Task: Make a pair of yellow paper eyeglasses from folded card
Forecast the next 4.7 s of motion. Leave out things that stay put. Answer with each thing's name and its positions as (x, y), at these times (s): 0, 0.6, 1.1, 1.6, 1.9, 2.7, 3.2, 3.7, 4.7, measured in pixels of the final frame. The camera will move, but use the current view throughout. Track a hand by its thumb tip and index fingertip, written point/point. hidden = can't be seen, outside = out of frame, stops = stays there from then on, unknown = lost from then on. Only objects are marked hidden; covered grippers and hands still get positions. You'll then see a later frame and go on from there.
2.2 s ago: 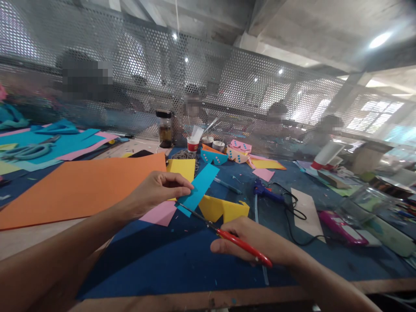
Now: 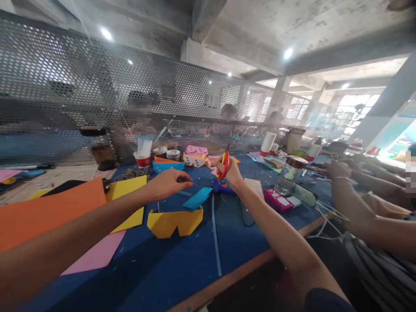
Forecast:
scissors with red and yellow handles: (227, 153) (231, 158) (234, 161) (231, 164) (229, 166) (224, 167) (222, 168) (184, 191) (187, 197)
rectangular blue card piece: (198, 198) (193, 199) (202, 165) (213, 177) stops
small blue paper strip: hidden hidden hidden hidden hidden (118, 287) (107, 282) (160, 223) (160, 231)
left hand: (194, 185)/(192, 186) (197, 196)/(196, 191) (205, 161)/(203, 158) (180, 180)/(177, 179) (119, 265)/(126, 257) (115, 279)/(127, 271) (131, 262)/(130, 262) (165, 233)/(153, 228) (159, 238)/(159, 241)

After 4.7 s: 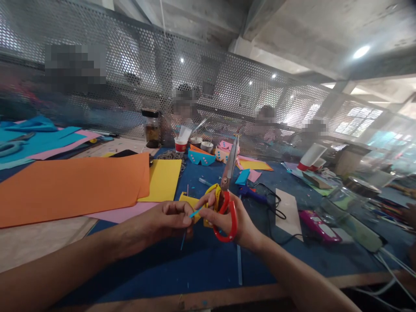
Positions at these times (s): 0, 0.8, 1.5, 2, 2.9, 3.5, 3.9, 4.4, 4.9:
scissors with red and yellow handles: (224, 189) (223, 184) (211, 187) (214, 186) (225, 179) (205, 199) (216, 189) (219, 186) (204, 204)
small blue paper strip: (194, 214) (194, 211) (192, 205) (190, 202) (193, 199) (194, 203) (195, 206) (193, 205) (150, 156)
left hand: (192, 220)/(189, 223) (195, 217)/(186, 218) (192, 210)/(184, 216) (191, 207)/(184, 213) (191, 206)/(189, 208) (198, 214)/(190, 215) (194, 211)/(193, 206) (194, 208)/(189, 210) (152, 162)/(148, 164)
right hand: (196, 218)/(211, 206) (206, 200)/(216, 198) (213, 197)/(214, 191) (198, 199)/(210, 196) (203, 193)/(216, 192) (183, 213)/(201, 205) (192, 206)/(208, 200) (195, 201)/(209, 197) (203, 218)/(213, 214)

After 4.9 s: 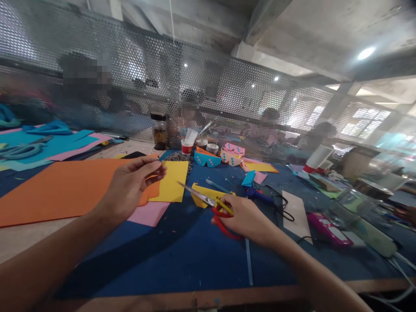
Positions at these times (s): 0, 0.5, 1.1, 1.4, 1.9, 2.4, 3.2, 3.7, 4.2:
scissors with red and yellow handles: (213, 204) (199, 228) stops
small blue paper strip: (162, 157) (181, 180) (197, 198) (194, 197) (192, 202) (192, 200) (196, 205) stops
left hand: (165, 162)/(160, 165) (183, 183)/(178, 185) (194, 204)/(191, 205) (195, 201)/(191, 203) (194, 201)/(189, 215) (197, 208)/(194, 213) (197, 208)/(193, 214) (199, 212)/(194, 216) (201, 213)/(194, 216)
right hand: (212, 218)/(221, 214) (209, 240)/(210, 228) (201, 199)/(204, 200) (199, 196)/(202, 197) (197, 211)/(196, 212) (193, 219)/(192, 221) (199, 201)/(202, 204) stops

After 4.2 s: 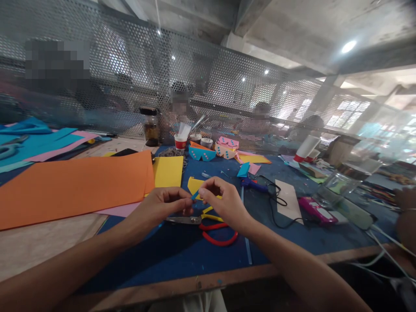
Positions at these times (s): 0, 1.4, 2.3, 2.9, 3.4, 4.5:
left hand: (200, 203)/(193, 207) (193, 202)/(191, 205) (193, 199)/(187, 203) (195, 201)/(190, 206) (196, 201)/(191, 205) (192, 195)/(186, 200)
right hand: (199, 190)/(201, 193) (196, 193)/(198, 196) (197, 193)/(196, 192) (195, 192)/(200, 197) (194, 193)/(199, 199) (188, 208)/(187, 206)

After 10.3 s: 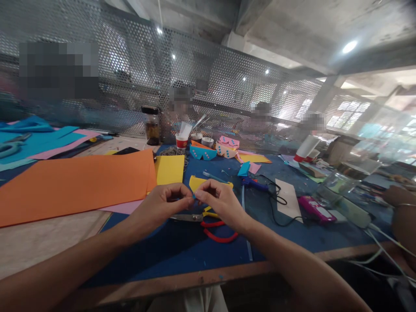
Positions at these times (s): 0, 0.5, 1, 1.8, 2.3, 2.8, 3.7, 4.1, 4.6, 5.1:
right hand: (192, 192)/(197, 197) (194, 191)/(197, 194) (188, 200)/(193, 195) (196, 194)/(200, 195) (195, 198)/(198, 198) (196, 196)/(198, 198) (196, 194)/(200, 196) (195, 195)/(198, 197) stops

